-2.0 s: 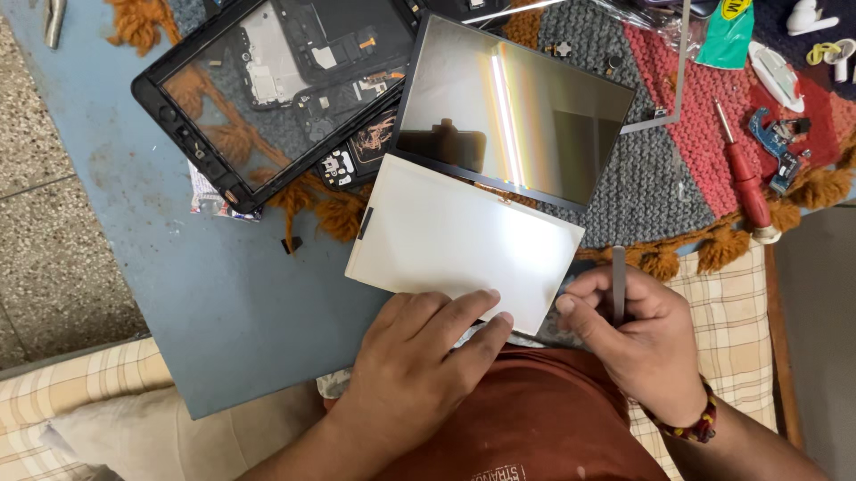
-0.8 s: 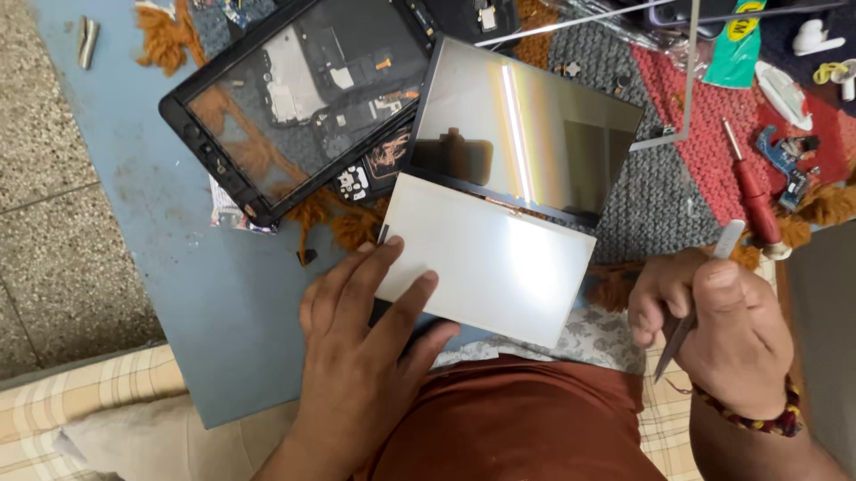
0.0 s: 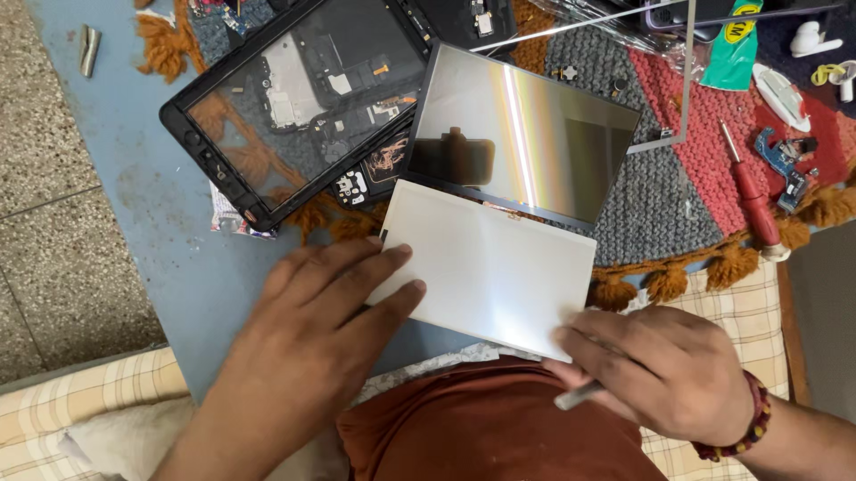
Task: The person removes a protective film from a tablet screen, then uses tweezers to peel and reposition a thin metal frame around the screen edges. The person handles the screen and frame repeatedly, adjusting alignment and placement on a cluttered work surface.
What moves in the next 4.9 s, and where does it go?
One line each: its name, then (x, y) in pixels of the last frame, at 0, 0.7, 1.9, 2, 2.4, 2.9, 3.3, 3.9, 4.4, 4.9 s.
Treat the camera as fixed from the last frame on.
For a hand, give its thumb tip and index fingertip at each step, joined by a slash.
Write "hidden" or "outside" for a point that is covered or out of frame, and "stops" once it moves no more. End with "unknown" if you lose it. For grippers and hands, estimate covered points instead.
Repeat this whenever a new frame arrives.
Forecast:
tablet LCD screen with orange flex cable: (484, 267) (530, 175) (518, 148) (535, 179) (541, 244) (543, 269) (571, 284) (553, 274) (561, 275) (614, 336)
metal tweezers: (583, 393) hidden (736, 106) (777, 169) (763, 302) (742, 370) (809, 373) (712, 392) (743, 392) outside
small black tape strip: (384, 237) hidden (443, 120) hidden hidden hidden hidden hidden hidden hidden
left hand: (379, 329)/(411, 286) (393, 178)/(389, 112) (424, 143)/(390, 66) (431, 173)/(403, 101) (430, 275)/(427, 257) (451, 309)/(455, 302) (459, 328)/(458, 310) (461, 350)/(471, 333) (478, 344)/(479, 319) (515, 369)/(532, 324)
right hand: (558, 372)/(571, 337) (671, 203)/(663, 194) (652, 150)/(655, 133) (670, 201)/(671, 176) (672, 293)/(676, 259) (663, 333)/(672, 298) (710, 308)/(712, 299) (690, 330)/(682, 302) (701, 292)/(716, 298) (734, 318)/(739, 287)

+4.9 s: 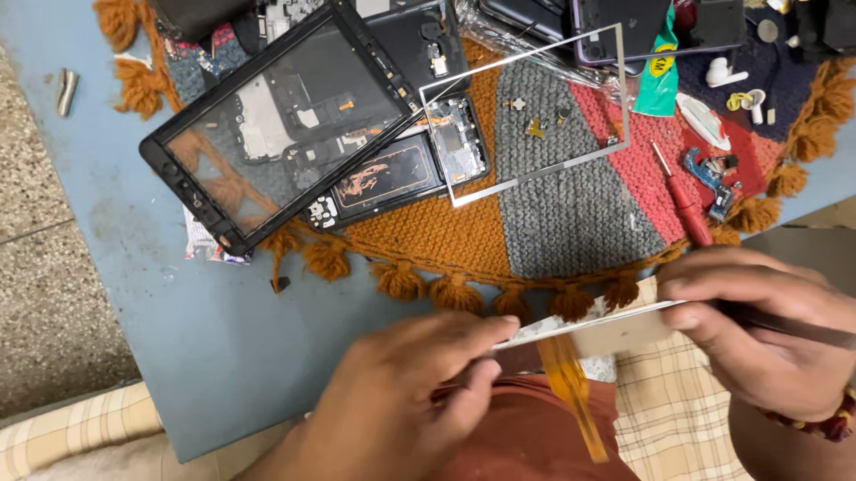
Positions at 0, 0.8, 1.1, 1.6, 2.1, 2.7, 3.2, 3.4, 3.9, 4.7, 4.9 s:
tablet LCD screen with orange flex cable: (578, 334) (527, 313) (501, 290) (482, 295) (479, 284) (456, 265) (459, 258) (473, 265) (519, 342) (530, 359) (535, 363)
metal tweezers: (776, 323) (672, 277) (654, 304) (648, 258) (604, 305) (546, 365) (583, 315) (598, 295) (637, 244) (621, 242) (608, 251)
small black tape strip: hidden hidden hidden (502, 382) (516, 359) (504, 327) (541, 284) (555, 266) (592, 222) stops
left hand: (491, 371)/(504, 327) (476, 354)/(472, 318) (459, 342)/(450, 307) (471, 354)/(440, 339) (476, 329)/(446, 318) (468, 314)/(438, 304) (467, 319)/(439, 309) (475, 327)/(438, 323) (461, 403)/(457, 399) (508, 450)/(483, 422) (507, 447)/(490, 439)
right hand: (678, 311)/(680, 284) (615, 307)/(608, 256) (599, 326)/(578, 274) (573, 282)/(567, 254) (604, 245)/(603, 196) (524, 346)/(530, 324) (579, 296)/(599, 283) (588, 253)/(620, 262) (612, 265)/(552, 264) (588, 291)/(572, 297) (570, 310)/(553, 297)

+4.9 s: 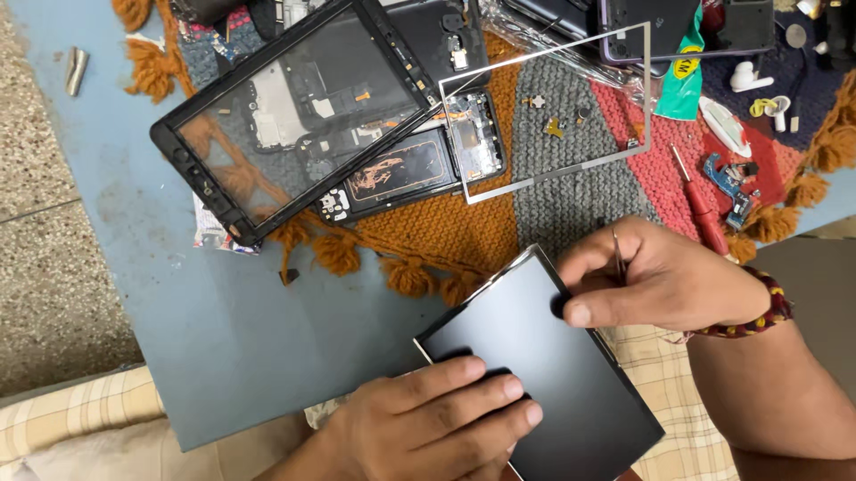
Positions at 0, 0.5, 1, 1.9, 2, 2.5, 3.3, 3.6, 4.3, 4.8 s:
tablet LCD screen with orange flex cable: (539, 367) (547, 368) (519, 342) (507, 319) (507, 319) (495, 321) (465, 280) (486, 274) (486, 291) (487, 321)
metal tweezers: (618, 258) (626, 249) (677, 170) (721, 79) (729, 74) (730, 100) stops
left hand: (509, 453)/(491, 443) (502, 443)/(493, 432) (476, 398)/(468, 399) (484, 382)/(467, 405) (485, 381)/(468, 404) (469, 380)/(456, 389) (456, 339)/(443, 359) (378, 345)/(391, 319) (328, 313)/(343, 273) (359, 338)/(362, 314)
right hand: (575, 315)/(558, 301) (580, 299)/(558, 296) (628, 197)/(625, 174) (693, 96)/(747, 54) (690, 106)/(740, 62) (658, 116)/(684, 84) (581, 323)/(550, 283) (619, 296)/(588, 272) (601, 294)/(569, 276) (595, 317)/(608, 327)

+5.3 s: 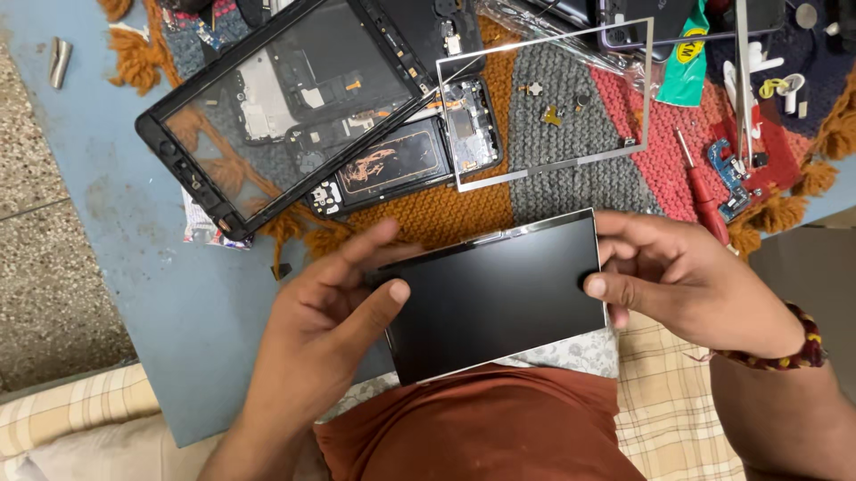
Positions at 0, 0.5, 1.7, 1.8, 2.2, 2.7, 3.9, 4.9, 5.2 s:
tablet LCD screen with orange flex cable: (492, 294) (492, 356) (461, 278) stops
thin rectangular metal frame: (548, 104) (548, 104) (543, 107) (544, 108) (641, 94) (544, 282) (554, 353) (490, 287) (473, 282)
left hand: (393, 297)/(391, 235) (390, 339)/(437, 316) (415, 258)/(406, 174) (415, 261)/(401, 178) (466, 327)/(441, 264) (454, 332)/(470, 301) (494, 373)/(504, 350) (374, 320)/(362, 272) (362, 316)/(349, 272)
right hand: (606, 287)/(575, 219) (609, 341)/(579, 274) (595, 174)/(597, 146) (590, 170)/(591, 149) (614, 229)/(614, 220) (586, 336)/(576, 308) (608, 273)/(582, 280) (585, 217)/(575, 183) (561, 212)/(552, 179)

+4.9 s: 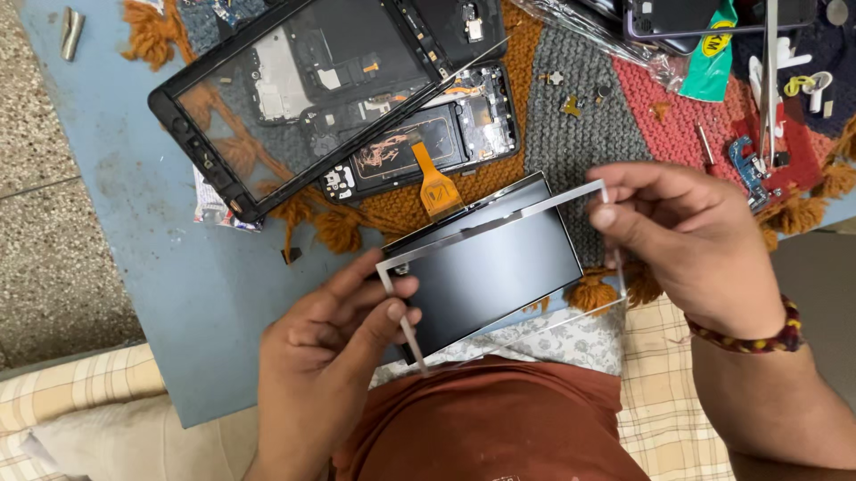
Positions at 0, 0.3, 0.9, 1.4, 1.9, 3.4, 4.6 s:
tablet LCD screen with orange flex cable: (477, 263) (477, 263) (477, 263) (477, 263) (477, 263) (478, 269) (517, 292)
thin rectangular metal frame: (506, 278) (489, 272) (513, 289) (537, 398) (531, 341) (478, 268) (517, 292)
left hand: (385, 308)/(373, 258) (373, 303)/(360, 258) (400, 319)/(394, 290) (497, 383)/(504, 347) (439, 353)/(437, 323) (389, 280)/(371, 264) (429, 338)/(416, 313)
right hand: (605, 209)/(595, 175) (580, 204)/(572, 170) (636, 257)/(679, 208) (556, 394)/(528, 351) (598, 257)/(609, 261) (546, 192)/(547, 170) (644, 259)/(632, 237)

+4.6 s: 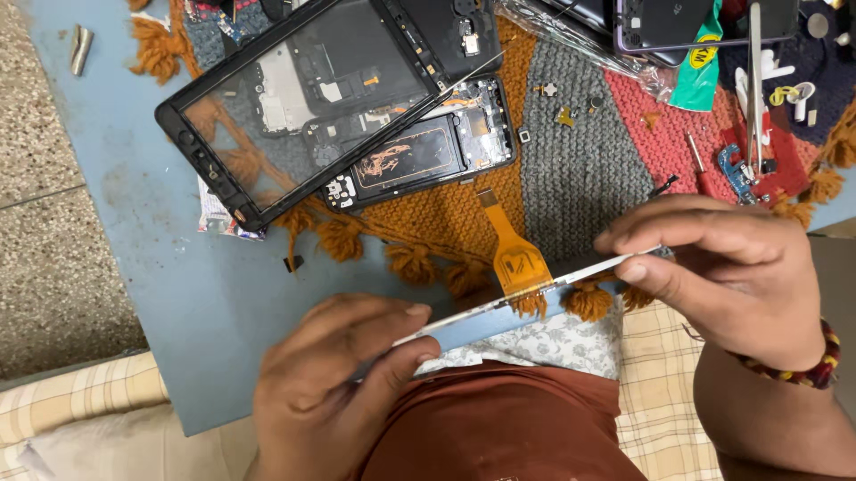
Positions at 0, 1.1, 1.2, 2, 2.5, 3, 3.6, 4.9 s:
tablet LCD screen with orange flex cable: (515, 299) (510, 315) (510, 315) (524, 315) (530, 281) (496, 299) (567, 320) (481, 250)
thin rectangular metal frame: (515, 299) (503, 327) (503, 327) (519, 327) (530, 271) (496, 295) (569, 358) (480, 265)
left hand: (429, 344)/(417, 320) (444, 364)/(422, 342) (441, 363)/(422, 343) (479, 358)/(473, 334) (449, 335)/(445, 306) (424, 337)/(411, 312) (555, 437)/(529, 359) (561, 291)/(573, 239)
right hand: (637, 266)/(626, 245) (607, 309)/(609, 282) (607, 310)/(609, 283) (596, 314)/(593, 291) (652, 242)/(641, 235) (645, 293)/(661, 258) (644, 375)/(649, 331) (595, 266)/(621, 237)

